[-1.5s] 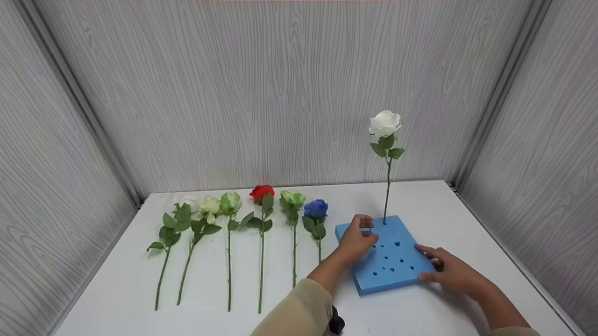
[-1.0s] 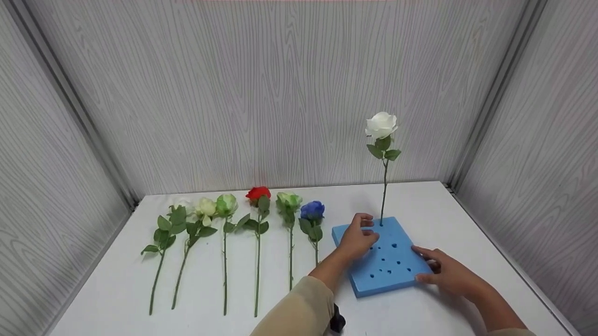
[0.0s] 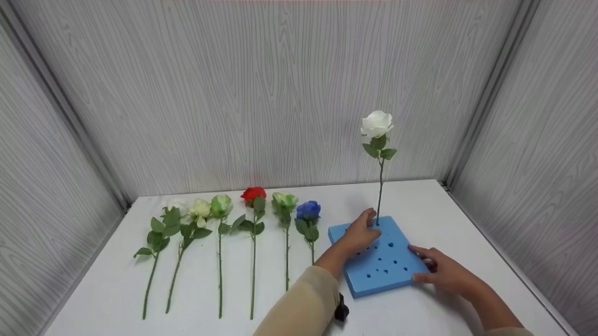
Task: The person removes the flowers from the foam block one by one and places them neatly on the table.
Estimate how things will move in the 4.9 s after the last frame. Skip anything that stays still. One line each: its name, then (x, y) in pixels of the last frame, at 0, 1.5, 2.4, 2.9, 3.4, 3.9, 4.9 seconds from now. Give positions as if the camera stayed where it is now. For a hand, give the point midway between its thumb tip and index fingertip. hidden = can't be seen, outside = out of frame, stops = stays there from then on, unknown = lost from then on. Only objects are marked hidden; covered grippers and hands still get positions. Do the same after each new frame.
white rose with leafy stem: (381, 161) (387, 175) (379, 172) (359, 168) (355, 155) (351, 150) (334, 160)
left hand: (373, 214) (378, 211) (376, 207) (372, 202) (366, 199) (360, 200) (341, 213)

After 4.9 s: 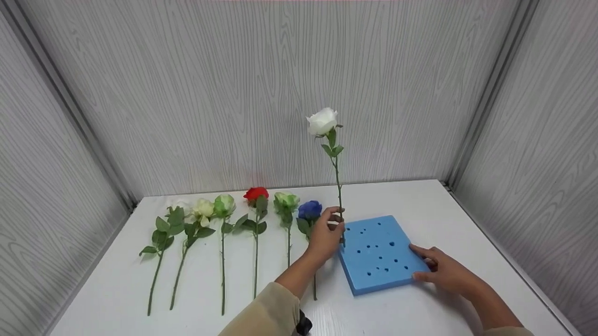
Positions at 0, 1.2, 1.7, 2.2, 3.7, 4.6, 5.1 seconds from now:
white rose with leafy stem: (335, 160) (309, 168) (293, 169) (279, 173) (245, 184) (212, 199) (189, 204)
left hand: (341, 212) (317, 225) (302, 228) (289, 232) (245, 245) (207, 255) (181, 258)

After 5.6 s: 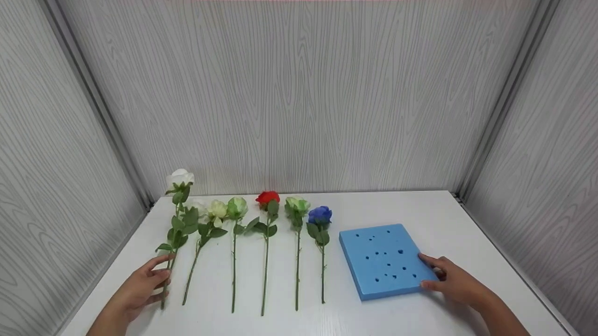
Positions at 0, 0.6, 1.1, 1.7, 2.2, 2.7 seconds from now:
white rose with leafy stem: (179, 208) (158, 222) (162, 230) stops
left hand: (170, 257) (148, 267) (143, 272) (142, 276) (140, 281) (141, 274)

